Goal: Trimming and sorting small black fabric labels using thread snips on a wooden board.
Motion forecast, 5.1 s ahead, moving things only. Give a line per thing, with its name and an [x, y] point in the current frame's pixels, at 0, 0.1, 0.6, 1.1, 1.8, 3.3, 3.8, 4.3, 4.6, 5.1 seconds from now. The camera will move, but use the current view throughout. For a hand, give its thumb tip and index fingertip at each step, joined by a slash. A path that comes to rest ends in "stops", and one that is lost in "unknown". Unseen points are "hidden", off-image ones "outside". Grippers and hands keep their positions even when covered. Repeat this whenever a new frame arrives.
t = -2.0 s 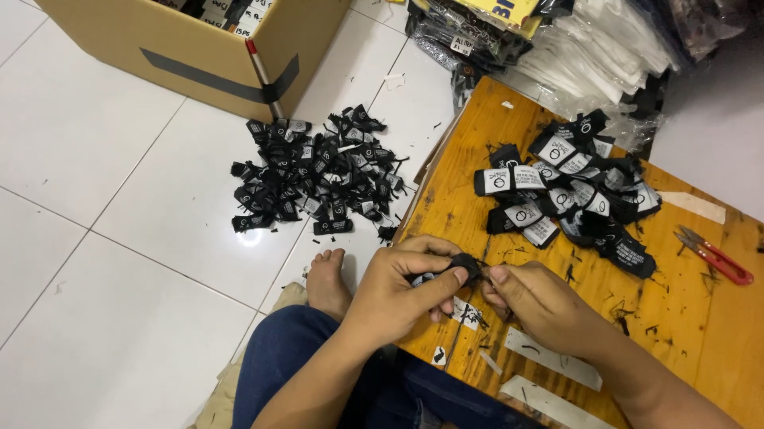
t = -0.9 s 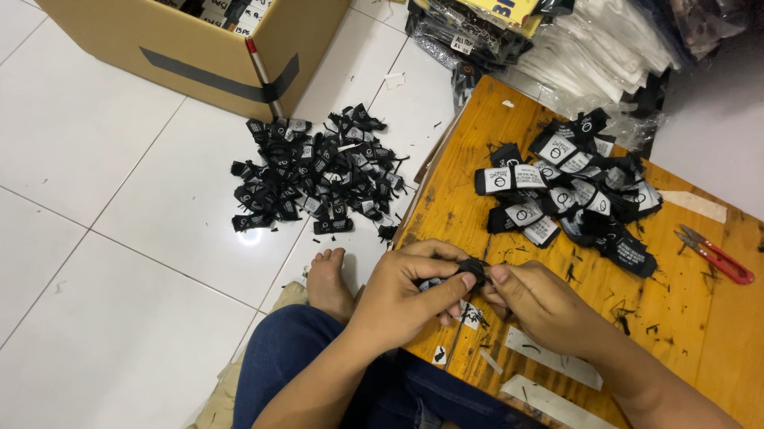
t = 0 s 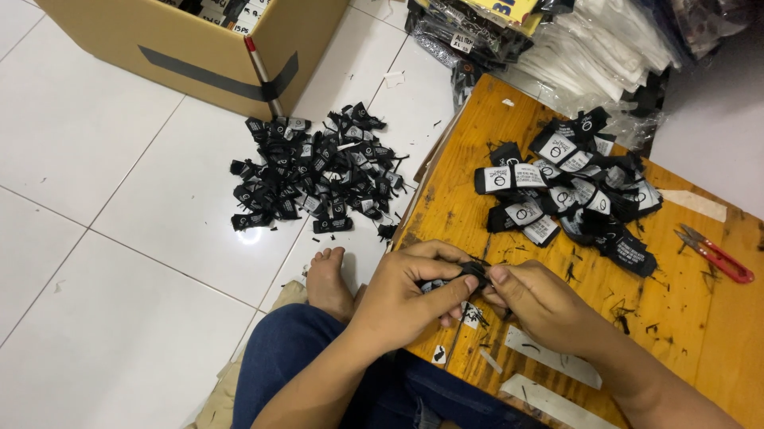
black thread snips: [489, 279] [489, 279] [490, 279] [491, 280] [492, 280] [546, 260] [536, 260] [535, 261] [524, 271] [527, 266]
right hand: [494, 271]/[503, 314] [494, 271]/[503, 314] [495, 270]/[503, 315] [495, 270]/[506, 316] [499, 269]/[509, 314] [511, 270]/[493, 253] [503, 269]/[494, 263] [498, 270]/[491, 261] [485, 289]/[483, 274] [490, 284]/[484, 268]

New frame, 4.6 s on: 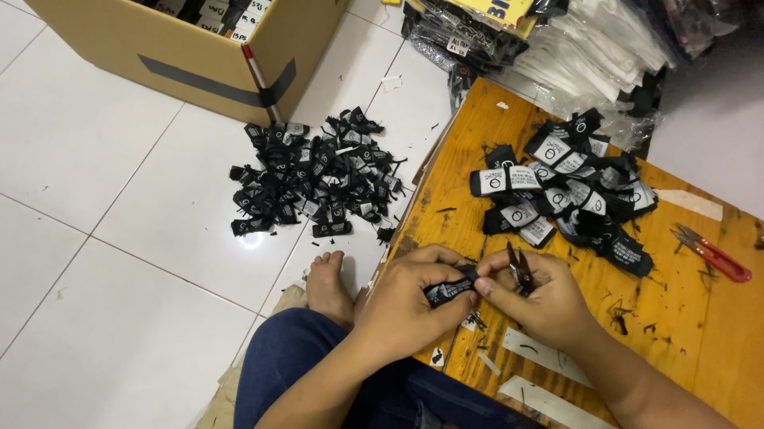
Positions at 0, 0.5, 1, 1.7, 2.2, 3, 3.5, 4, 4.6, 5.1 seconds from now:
bundle of black fabric labels: [452, 287] [454, 287] [452, 283] [446, 272] [447, 264] [449, 267] [449, 267] [450, 268] [454, 272] [455, 272]
black thread snips: [522, 272] [524, 267] [526, 268] [530, 259] [489, 279] stops
left hand: [470, 300]/[467, 302] [470, 302]/[467, 301] [465, 294]/[466, 296] [462, 284]/[467, 286] [457, 276]/[464, 277] [459, 279]/[465, 282] [461, 279]/[468, 282] [462, 281]/[463, 289] [464, 287]/[469, 292] [463, 287]/[469, 290]
right hand: [483, 291]/[481, 276] [488, 285]/[482, 269] [488, 289]/[486, 275] [502, 270]/[494, 268] [499, 268]/[482, 309] [494, 269]/[490, 313] [493, 270]/[491, 311] stops

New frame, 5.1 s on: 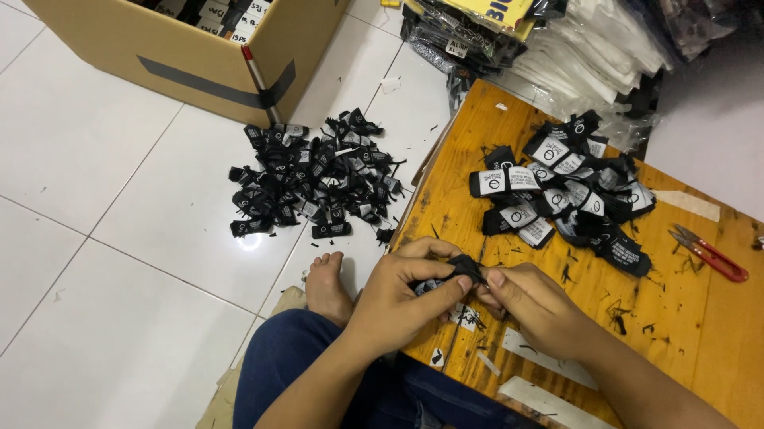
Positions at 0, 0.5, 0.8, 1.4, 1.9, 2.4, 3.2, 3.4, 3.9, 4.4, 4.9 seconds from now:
black thread snips: [487, 284] [487, 285] [488, 285] [488, 286] [488, 285] [509, 274] [530, 295] [527, 292] [538, 298] [529, 290] [533, 278]
left hand: [462, 288]/[467, 291] [464, 288]/[471, 291] [464, 290]/[471, 290] [466, 293]/[472, 291] [466, 291]/[473, 286] [462, 287]/[470, 281] [458, 286]/[474, 241] [461, 291]/[466, 225] [467, 290]/[469, 276] [471, 292]/[472, 287] [468, 293]/[467, 289]
right hand: [491, 276]/[488, 314] [492, 274]/[492, 317] [490, 274]/[492, 318] [490, 274]/[492, 318] [491, 275]/[494, 318] [517, 258]/[498, 289] [486, 291]/[488, 272] [478, 281]/[485, 260] [483, 286]/[494, 271] [486, 287]/[486, 274] [495, 279]/[488, 277]

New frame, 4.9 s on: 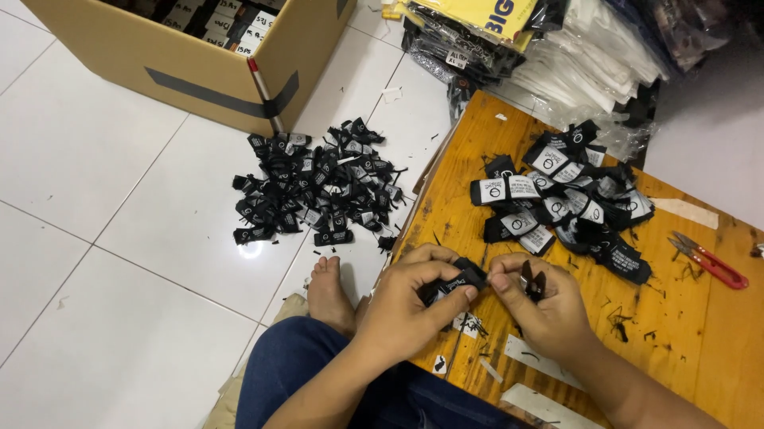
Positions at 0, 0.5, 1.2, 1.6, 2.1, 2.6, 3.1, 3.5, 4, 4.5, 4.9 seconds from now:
bundle of black fabric labels: [456, 281] [458, 287] [449, 269] stops
black thread snips: [532, 284] [554, 263] [515, 285] [489, 284] stops
left hand: [469, 298]/[468, 294] [476, 305]/[475, 294] [462, 287]/[464, 282] [462, 282]/[464, 288] stops
right hand: [495, 284]/[488, 282] [521, 265]/[507, 267] [519, 258]/[490, 292] [499, 273]/[488, 310] [498, 275]/[495, 314] [495, 276]/[495, 315] [498, 273]/[497, 315] stops

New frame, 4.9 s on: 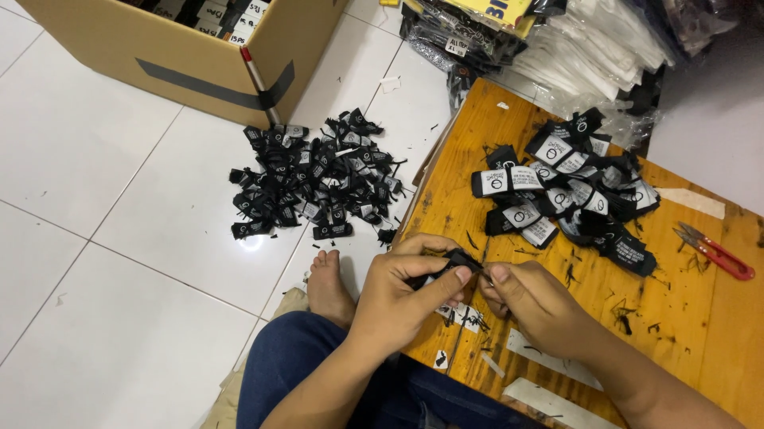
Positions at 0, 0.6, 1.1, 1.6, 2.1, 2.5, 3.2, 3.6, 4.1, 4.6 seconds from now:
bundle of black fabric labels: [448, 266] [452, 270] [452, 269] [454, 269] [456, 272] [456, 273] [438, 275] [431, 290] [413, 286] [372, 215]
black thread snips: [488, 278] [489, 279] [488, 279] [489, 281] [488, 284] [488, 283] [522, 273] [507, 285] [470, 280] [422, 211]
left hand: [464, 276]/[468, 281] [469, 283]/[468, 298] [469, 284]/[469, 297] [470, 284]/[469, 295] [470, 287]/[476, 286] [472, 287]/[477, 289] [446, 290]/[456, 287] [435, 294]/[446, 296] [416, 288]/[419, 295] [379, 216]/[378, 221]
right hand: [495, 267]/[503, 309] [495, 268]/[502, 310] [493, 269]/[500, 312] [494, 269]/[500, 311] [492, 268]/[498, 311] [491, 268]/[502, 313] [540, 252]/[511, 289] [517, 263]/[496, 295] [471, 269]/[462, 291] [423, 197]/[413, 223]

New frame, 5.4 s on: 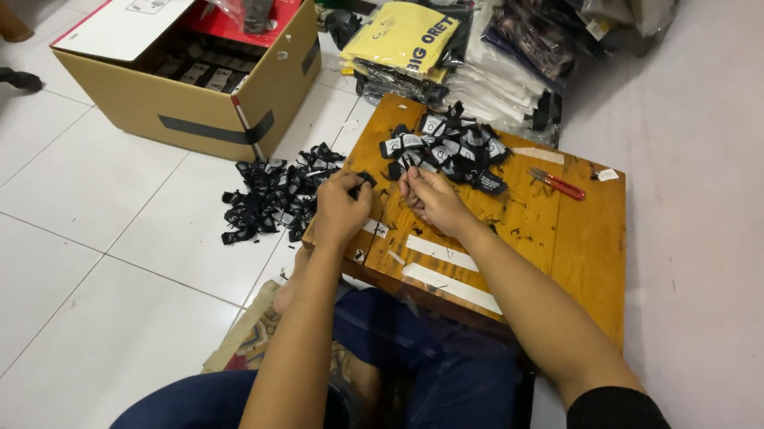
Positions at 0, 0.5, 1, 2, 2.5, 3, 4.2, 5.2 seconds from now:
bundle of black fabric labels: [362, 184] [357, 176] [353, 194] [354, 206] [380, 327] hidden [457, 308] [482, 301]
black thread snips: [406, 174] [406, 165] [405, 180] [415, 203] [465, 321] outside [502, 293] [509, 310]
left hand: [364, 185]/[366, 185] [360, 178]/[362, 177] [355, 196]/[355, 193] [352, 207]/[356, 204] [383, 341]/[381, 335] unknown
right hand: [409, 166]/[402, 194] [410, 157]/[403, 185] [404, 174]/[398, 198] [418, 179]/[412, 214] [478, 300]/[459, 330] [494, 405]/outside [488, 296]/[478, 298] [519, 285]/[521, 340]

